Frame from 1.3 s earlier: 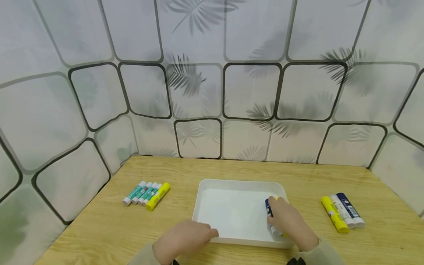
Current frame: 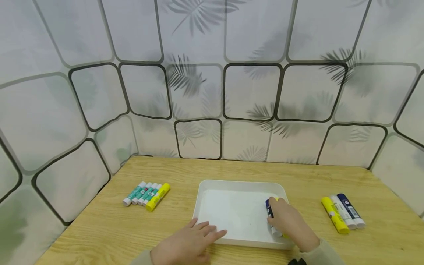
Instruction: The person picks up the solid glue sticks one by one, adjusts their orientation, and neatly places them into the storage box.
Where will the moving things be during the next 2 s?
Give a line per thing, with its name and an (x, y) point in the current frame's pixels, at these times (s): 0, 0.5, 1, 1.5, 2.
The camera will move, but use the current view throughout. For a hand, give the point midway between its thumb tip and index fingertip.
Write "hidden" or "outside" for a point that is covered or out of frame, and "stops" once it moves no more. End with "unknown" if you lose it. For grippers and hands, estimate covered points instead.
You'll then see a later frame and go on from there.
right hand: (268, 211) (269, 211) (268, 211) (269, 207) (272, 197)

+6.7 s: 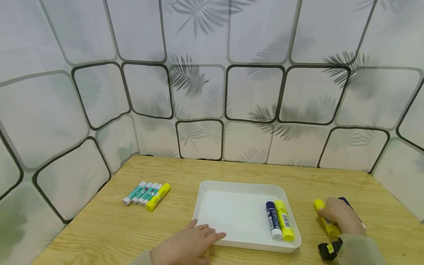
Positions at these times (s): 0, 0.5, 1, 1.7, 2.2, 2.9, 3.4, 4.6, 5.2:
yellow glue stick: hidden (323, 212) (315, 203) (302, 198) (282, 197) (266, 200) (260, 207) (260, 213) (260, 216)

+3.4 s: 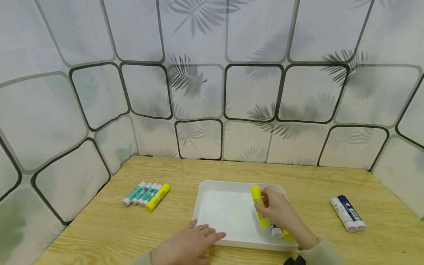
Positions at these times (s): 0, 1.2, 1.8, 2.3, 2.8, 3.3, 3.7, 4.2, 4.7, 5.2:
yellow glue stick: (260, 206) (260, 212) (260, 215) (261, 221) (261, 224) (261, 225) (261, 223) (265, 219) stops
right hand: (257, 201) (258, 207) (256, 209) (255, 215) (254, 217) (254, 219) (256, 218) (260, 213) stops

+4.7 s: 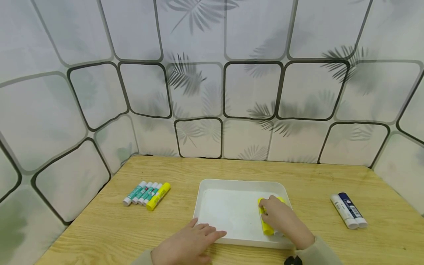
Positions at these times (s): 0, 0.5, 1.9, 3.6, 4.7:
right hand: (261, 212) (261, 212) (268, 206) (302, 197) (322, 196)

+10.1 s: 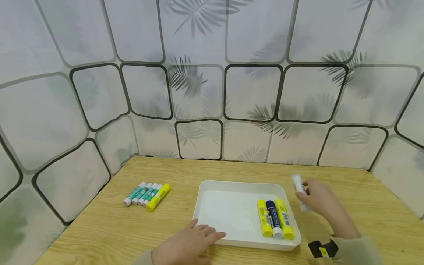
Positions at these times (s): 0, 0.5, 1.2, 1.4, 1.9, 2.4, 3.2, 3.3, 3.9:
white glue stick: (301, 193) (283, 194) (263, 198) (259, 201) (253, 209) (251, 213) (250, 219) (250, 220) (249, 223)
right hand: (299, 189) (281, 190) (261, 194) (257, 197) (251, 204) (248, 209) (247, 212) (246, 214) (244, 222)

